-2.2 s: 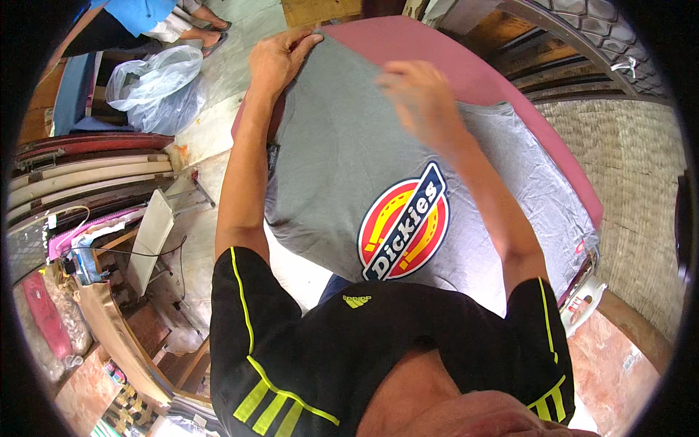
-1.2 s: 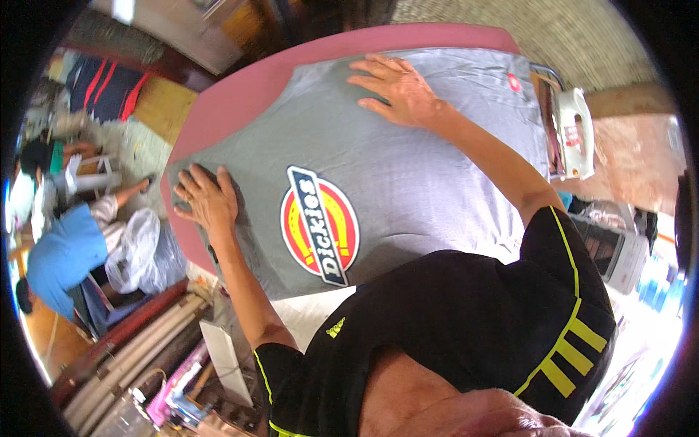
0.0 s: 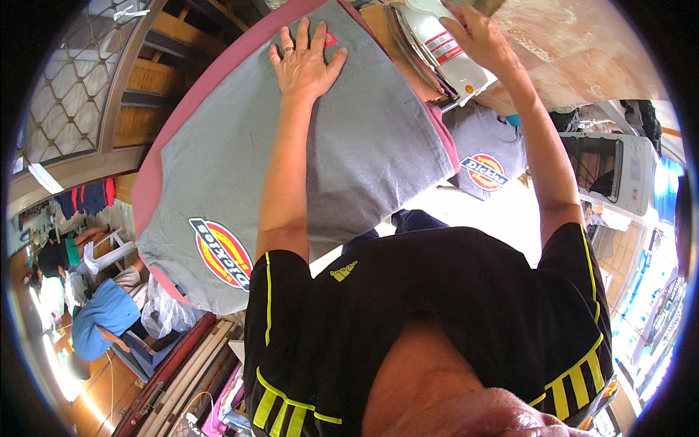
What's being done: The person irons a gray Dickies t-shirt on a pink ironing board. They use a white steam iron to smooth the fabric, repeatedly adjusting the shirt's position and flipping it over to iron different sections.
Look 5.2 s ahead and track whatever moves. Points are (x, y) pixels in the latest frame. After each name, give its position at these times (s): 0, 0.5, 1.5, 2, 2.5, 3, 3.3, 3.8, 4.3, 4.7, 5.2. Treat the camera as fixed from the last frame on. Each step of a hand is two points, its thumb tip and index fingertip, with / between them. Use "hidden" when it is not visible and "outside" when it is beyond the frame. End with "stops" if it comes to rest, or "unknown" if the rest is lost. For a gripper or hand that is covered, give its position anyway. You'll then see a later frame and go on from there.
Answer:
white steam iron: (442, 49) (451, 79) (376, 96) (347, 44) (352, 28) (332, 69) (307, 39) (367, 47) (354, 66) (298, 42) (290, 76)
left hand: (343, 50)/(323, 24) (332, 42)/(316, 20) (306, 41)/(292, 19) (258, 54)/(247, 36) (266, 47)/(255, 28) (267, 50)/(252, 34) (270, 75)/(253, 59) (264, 77)/(241, 62) (260, 79)/(240, 64) (253, 76)/(241, 59) (193, 120)/(182, 118)
right hand: (445, 24)/(455, 10) (448, 42)/(451, 32) (380, 64)/(390, 40) outside outside (326, 41)/(337, 25) (266, 6)/(291, 2) (347, 16)/(357, 3) (324, 35)/(337, 21) (263, 29)/(275, 18) (273, 68)/(282, 48)

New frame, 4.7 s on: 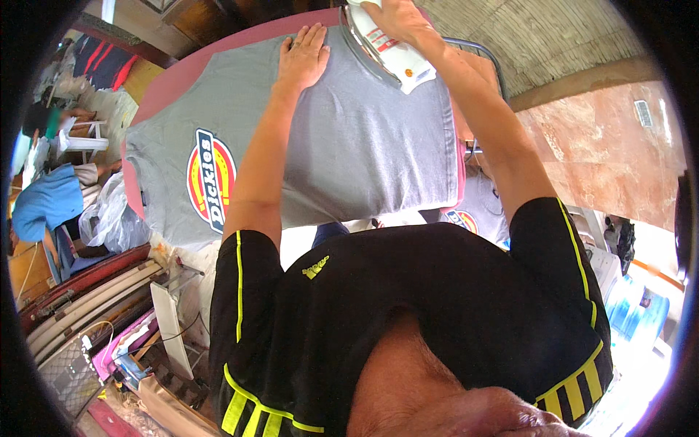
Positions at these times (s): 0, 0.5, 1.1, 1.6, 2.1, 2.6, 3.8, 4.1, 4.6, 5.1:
gray sleeveless Dickies t-shirt: (300, 142) (300, 142) (305, 143) (297, 149) (294, 155) (296, 152) (291, 140) (291, 138) (285, 136) (298, 138)
white steam iron: (382, 42) (378, 63) (411, 28) (300, 43) (275, 54) (274, 52) (161, 125) (154, 128) (145, 135) (153, 130)
left hand: (324, 47)/(322, 27) (249, 52)/(239, 45) (236, 58)/(222, 55) (216, 67)/(213, 63) (217, 61)/(217, 58) (220, 57)/(219, 54) (136, 128)/(138, 131) (138, 145)/(137, 146) (133, 153)/(130, 155) (129, 146)/(132, 148)
right hand: (361, 15)/(373, 13) (363, 47)/(375, 38) (411, 18)/(411, 9) (273, 34)/(287, 26) (246, 39)/(266, 30) (246, 37)/(265, 29) (136, 124)/(145, 104) (123, 134)/(135, 115) (115, 143)/(128, 126) (127, 138)/(137, 119)

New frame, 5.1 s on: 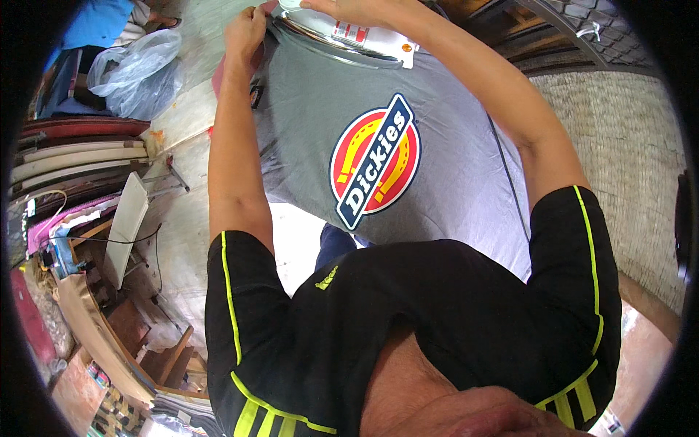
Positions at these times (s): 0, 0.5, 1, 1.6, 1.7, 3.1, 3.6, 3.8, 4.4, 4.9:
gray sleeveless Dickies t-shirt: (426, 158) (430, 163) (423, 169) stops
white steam iron: (341, 31) (475, 85) (520, 112) (564, 153) (555, 161) (492, 119) (484, 135) (487, 132) (465, 167) (525, 168)
left hand: (261, 9)/(257, 13) outside/(268, 5) (280, 6)/(270, 8) (489, 225)/(510, 198) (484, 253)/(505, 233) (428, 243)/(438, 207) (433, 244)/(441, 215) (431, 236)/(437, 216) (414, 191)/(412, 172) (402, 183)/(384, 147)
right hand: (308, 6)/outside (478, 73)/(480, 61) (554, 74)/(543, 84) (594, 130)/(583, 135) (577, 140)/(569, 142) (502, 92)/(503, 85) (492, 99)/(495, 97) (484, 89)/(488, 91) (471, 129)/(465, 119) (542, 141)/(542, 136)

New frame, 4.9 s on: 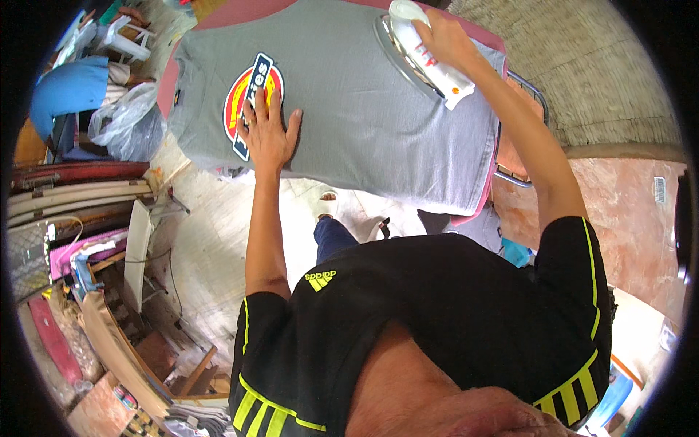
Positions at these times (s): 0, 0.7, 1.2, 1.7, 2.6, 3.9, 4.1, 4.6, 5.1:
gray sleeveless Dickies t-shirt: (333, 104) (333, 104) (333, 104) (333, 104) (333, 104) (339, 108) (331, 97) (317, 88) (309, 78)
white steam iron: (424, 57) (456, 127) (485, 67) (496, 109) (431, 159) (351, 135) (353, 132) (335, 15) (236, 27)
left hand: (297, 113)/(274, 91) (401, 120)/(402, 81) (403, 129)/(412, 95) (403, 127)/(409, 93) (379, 172)/(366, 137) (284, 163)/(288, 178) (291, 139)/(282, 130) (238, 50)/(222, 37) (201, 46)/(192, 50)
right hand: (415, 21)/(424, 22) (466, 107)/(477, 108) (491, 42)/(501, 45) (515, 83)/(525, 84) (442, 151)/(449, 137) (352, 132)/(353, 115) (355, 126)/(359, 109) outside (222, 20)/(236, 13)

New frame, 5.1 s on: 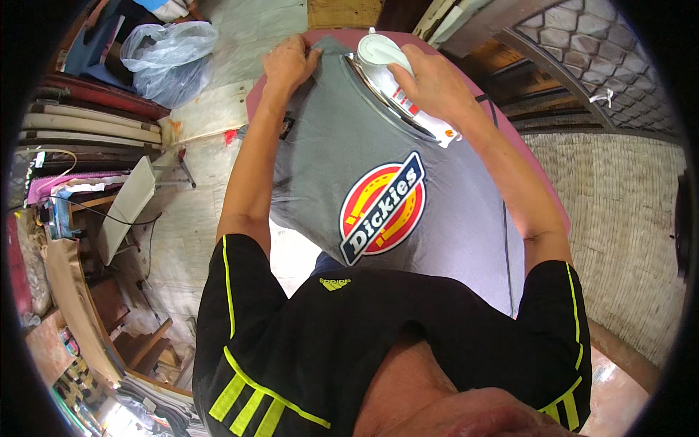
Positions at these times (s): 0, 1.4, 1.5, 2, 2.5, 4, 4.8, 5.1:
white steam iron: (399, 90) (397, 102) (378, 94) (423, 95) (524, 160) (483, 160) (546, 238) (555, 255)
left hand: (319, 51)/(303, 45) (310, 45)/(304, 52) (300, 46)/(298, 50) (366, 121)/(357, 106) (483, 294)/(509, 276) (431, 271)/(446, 236) (441, 260)/(453, 226) (492, 302)/(513, 277)
right hand: (391, 68)/(405, 65) (400, 86)/(403, 75) (373, 74)/(376, 62) (415, 70)/(421, 63) (540, 142)/(540, 130) (495, 154)/(498, 139) (572, 214)/(567, 215) (584, 235)/(577, 237)

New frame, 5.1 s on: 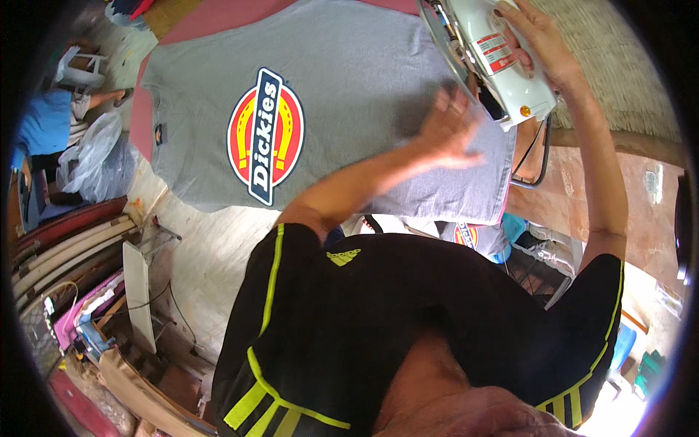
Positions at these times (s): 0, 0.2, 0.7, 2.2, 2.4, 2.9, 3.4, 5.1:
gray sleeveless Dickies t-shirt: (333, 115) (340, 118) (337, 121) (337, 121) (337, 121) (337, 121) (337, 121) (338, 100)
white steam iron: (489, 57) (436, 73) (363, 66) (378, 46) (368, 27) (422, 42) (457, 96) (539, 130)
left hand: (475, 162)/(478, 121) (470, 243)/(488, 227) (303, 139)/(262, 114) (306, 143)/(266, 120) (306, 144)/(267, 119) (299, 146)/(261, 118) (286, 142)/(252, 115) (366, 227)/(363, 225)
right hand: (498, 11)/(498, 24) (433, 36)/(434, 24) (346, 37)/(338, 18) (366, 12)/(383, 10) outside (420, 7)/(427, 7) (453, 71)/(459, 62) (472, 61)/(473, 45)

